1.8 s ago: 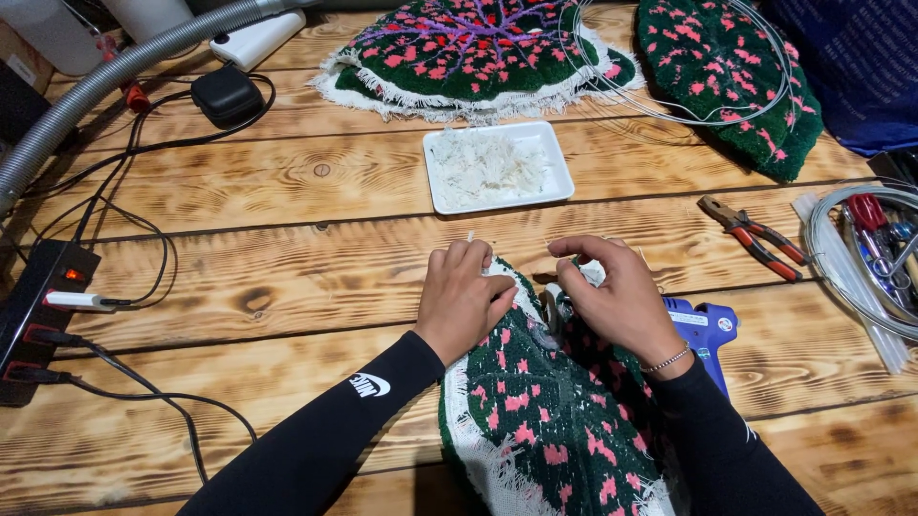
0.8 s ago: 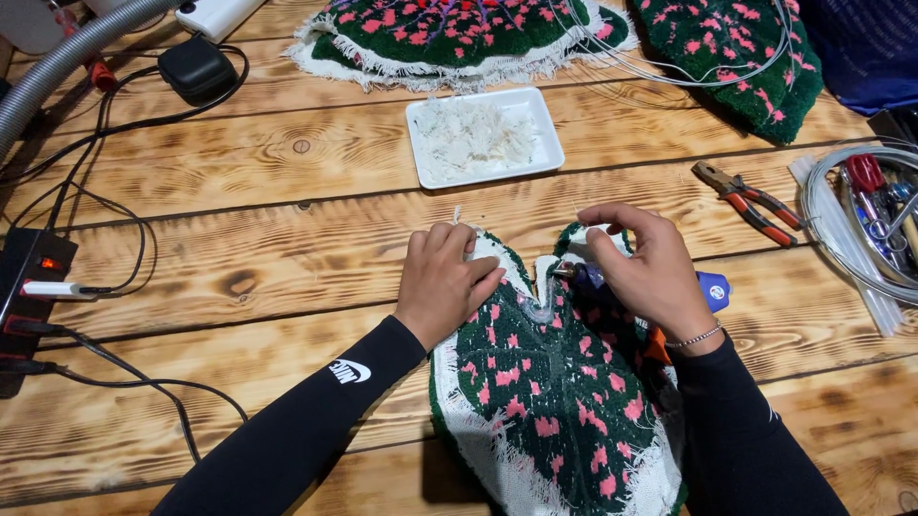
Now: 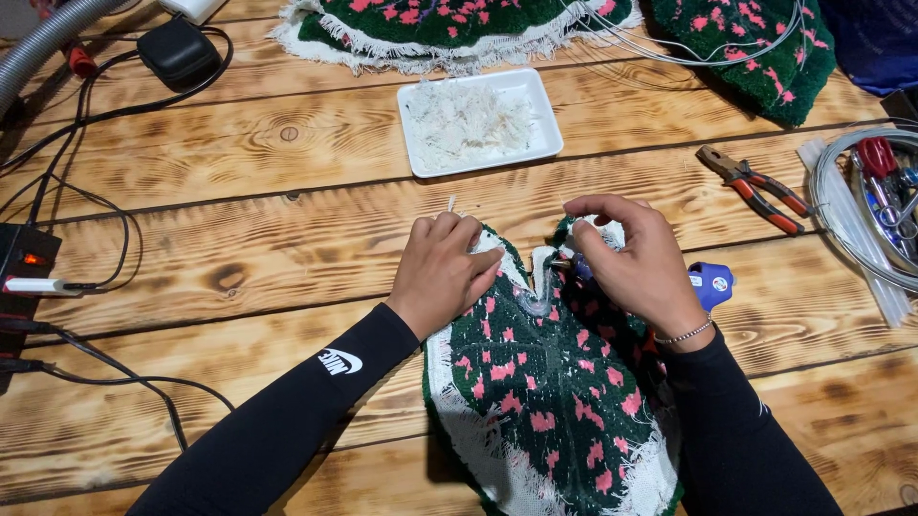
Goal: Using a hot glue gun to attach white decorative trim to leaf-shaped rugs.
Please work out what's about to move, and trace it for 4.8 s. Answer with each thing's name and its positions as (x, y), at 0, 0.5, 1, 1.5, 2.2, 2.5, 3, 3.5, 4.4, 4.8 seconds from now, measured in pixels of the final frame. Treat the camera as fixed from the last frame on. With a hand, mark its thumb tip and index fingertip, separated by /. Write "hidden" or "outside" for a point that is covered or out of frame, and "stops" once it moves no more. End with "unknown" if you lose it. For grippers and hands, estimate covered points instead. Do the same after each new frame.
left hand: (496, 271)/(496, 259) (493, 269)/(495, 257) (482, 261)/(475, 259) (499, 287)/(498, 263) (495, 282)/(498, 262) (495, 279)/(501, 259) (492, 280)/(495, 264) (485, 277)/(491, 258) (488, 297)/(490, 264) (493, 302)/(491, 269)
right hand: (580, 225)/(571, 208) (558, 230)/(551, 210) (535, 239)/(521, 230) (575, 238)/(563, 226) (590, 241)/(580, 225) (590, 242)/(579, 224) (592, 242)/(582, 223) (589, 244)/(578, 226) (571, 275)/(565, 257) (570, 275)/(562, 257)

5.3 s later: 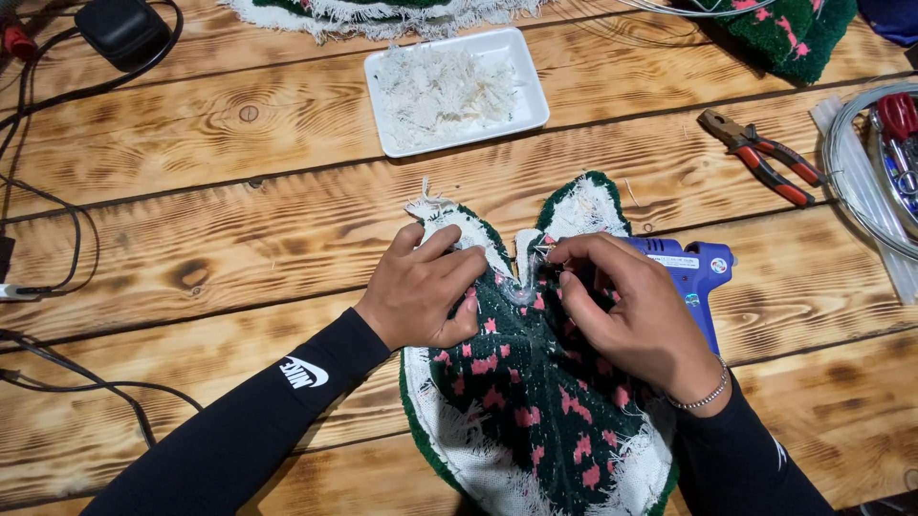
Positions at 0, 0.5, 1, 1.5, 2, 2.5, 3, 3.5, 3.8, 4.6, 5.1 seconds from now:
small white thread with glue residue: (546, 245) (546, 245) (546, 245) (546, 245) (550, 256) (548, 260) (561, 274) (570, 260) (521, 129) (482, 92) (476, 83)
left hand: (470, 300)/(472, 262) (473, 307)/(477, 277) (469, 310)/(479, 274) (468, 313)/(480, 274) (467, 314)/(481, 275) (468, 317)/(485, 279) (469, 319)/(480, 275) (483, 235)/(449, 233) (455, 137)/(437, 151) (467, 84)/(480, 83) (461, 60)/(471, 68)
right hand: (566, 281)/(556, 258) (569, 280)/(561, 257) (570, 282)/(562, 259) (573, 281)/(565, 257) (558, 286)/(552, 259) (559, 288)/(553, 264) (561, 306)/(562, 287) (556, 275)/(577, 283) (522, 147)/(524, 149) (506, 81)/(486, 87) (507, 55)/(485, 67)

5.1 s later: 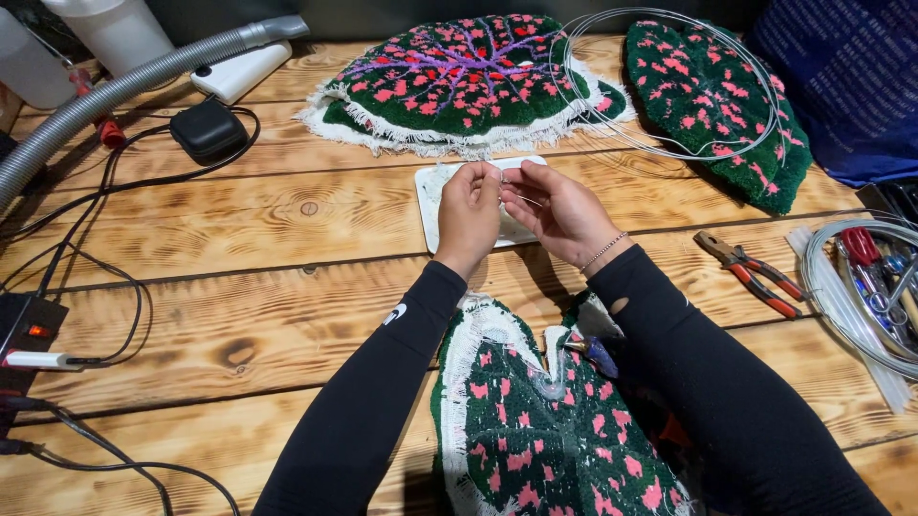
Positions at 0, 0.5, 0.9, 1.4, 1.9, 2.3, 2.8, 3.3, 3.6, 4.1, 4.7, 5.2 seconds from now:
small white thread with glue residue: (505, 186) (510, 174) (507, 170) (506, 182) (509, 164) (507, 163) (509, 170) (500, 187) (502, 178) (506, 169) (510, 174) (511, 187)
left hand: (496, 169)/(502, 176) (503, 174)/(510, 172) (504, 167)/(505, 170) (495, 180)/(505, 182) (496, 174)/(508, 165) (480, 165)/(492, 154) (498, 171)/(506, 161) (479, 169)/(488, 158) (474, 164)/(485, 154) (481, 172)/(486, 161) (499, 178)/(506, 168) (507, 187)/(508, 181)
right hand: (531, 168)/(513, 176) (555, 155)/(519, 167) (555, 154)/(510, 160) (524, 181)/(511, 167) (516, 170)/(514, 167) (525, 160)/(513, 157) (521, 173)/(511, 172) (510, 181)/(500, 191) (515, 175)/(503, 176) (522, 167)/(509, 167) (516, 162)/(504, 173) (515, 186)/(519, 190)

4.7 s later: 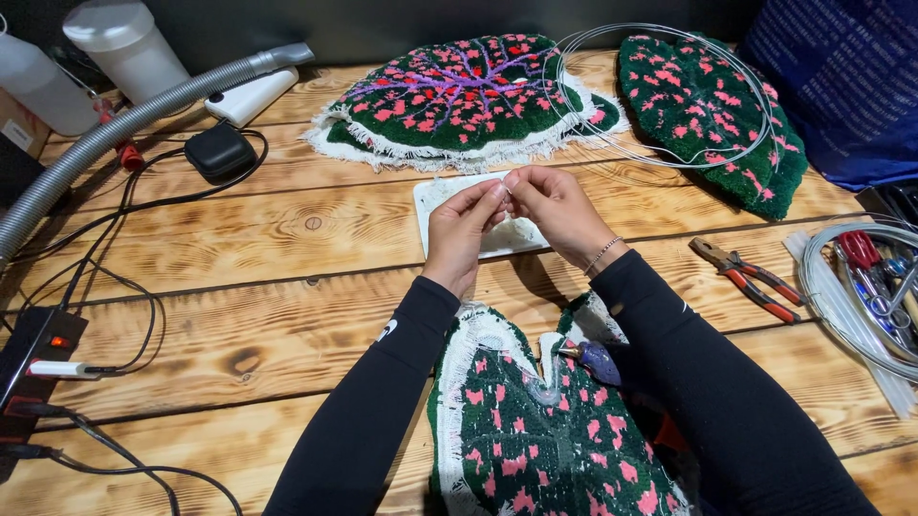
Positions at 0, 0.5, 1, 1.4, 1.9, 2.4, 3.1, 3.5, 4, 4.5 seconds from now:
small white thread with glue residue: (506, 188) (507, 201) (509, 205) (507, 198) (510, 202) (514, 209) (515, 207) (518, 200) (512, 207) (523, 207)
left hand: (495, 192)/(502, 183) (502, 201)/(504, 195) (504, 201)/(506, 196) (501, 195)/(505, 187) (503, 196)/(508, 190) (508, 200)/(511, 196) (507, 199)/(513, 193) (504, 201)/(513, 194) (501, 208)/(515, 201) (507, 225)/(518, 217)
right hand: (510, 177)/(500, 187) (511, 200)/(515, 203) (512, 203)/(511, 204) (517, 189)/(509, 194) (517, 192)/(511, 198) (521, 196)/(514, 201) (520, 199)/(515, 201) (522, 194)/(520, 195) (521, 204)/(515, 201) (520, 192)/(520, 197)

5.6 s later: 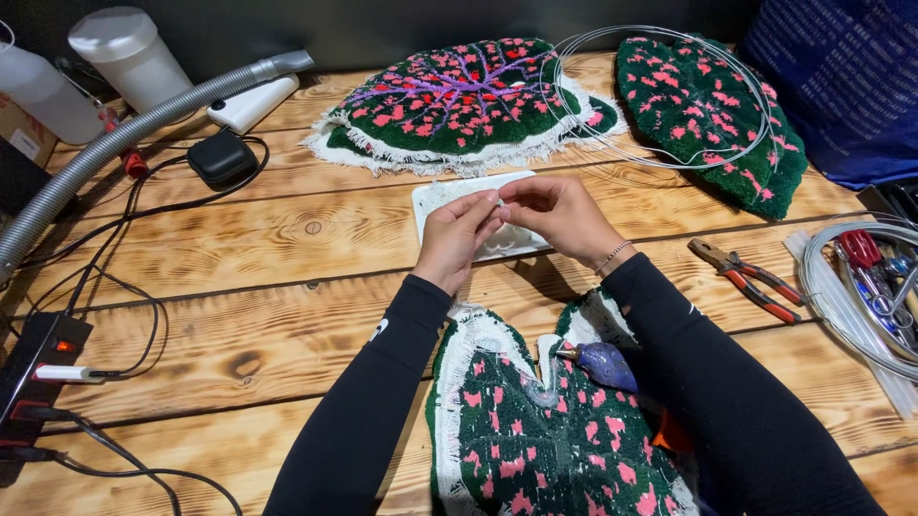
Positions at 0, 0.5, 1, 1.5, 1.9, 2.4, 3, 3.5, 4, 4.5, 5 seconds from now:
small white thread with glue residue: (499, 202) (490, 185) (484, 184) (489, 185) (501, 187) (496, 192) (507, 193) (504, 199) hidden hidden hidden
left hand: (487, 197)/(497, 194) (482, 182)/(494, 185) (475, 177)/(480, 177) (477, 180)/(488, 184) (490, 185)/(495, 183) (479, 186)/(501, 195) (479, 191)/(485, 192) (470, 192)/(482, 200) (472, 195)/(482, 195) (462, 181)/(494, 180) (459, 179)/(494, 184)
right hand: (507, 213)/(500, 198) (516, 193)/(497, 177) (500, 210)/(482, 174) (520, 192)/(499, 178) (515, 192)/(502, 174) (501, 197)/(503, 190) (513, 186)/(517, 190) (504, 196)/(514, 203) (507, 183)/(516, 205) (485, 193)/(476, 179) (496, 168)/(480, 181)

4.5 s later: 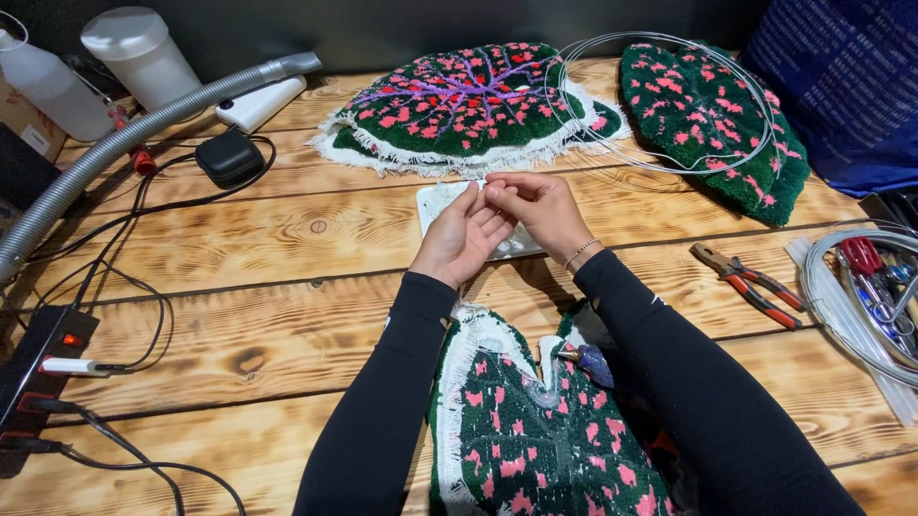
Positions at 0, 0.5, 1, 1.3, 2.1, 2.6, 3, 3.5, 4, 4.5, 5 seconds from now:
left hand: (470, 182)/(502, 182) (468, 181)/(502, 186) (464, 178)/(502, 183) (459, 175)/(500, 179) (476, 179)/(484, 183) (483, 187)/(492, 179) (473, 195)/(482, 197) (479, 187)/(483, 184) (475, 189)/(484, 179) (487, 188)/(490, 179) (489, 186)/(497, 183)
right hand: (494, 194)/(485, 180) (505, 170)/(489, 183) (498, 183)/(487, 177) (515, 165)/(491, 177) (501, 181)/(487, 174) (492, 184)/(495, 188) (528, 173)/(525, 187) (504, 199)/(507, 199) (512, 192)/(498, 186) (508, 193)/(502, 181) (507, 188)/(500, 174)

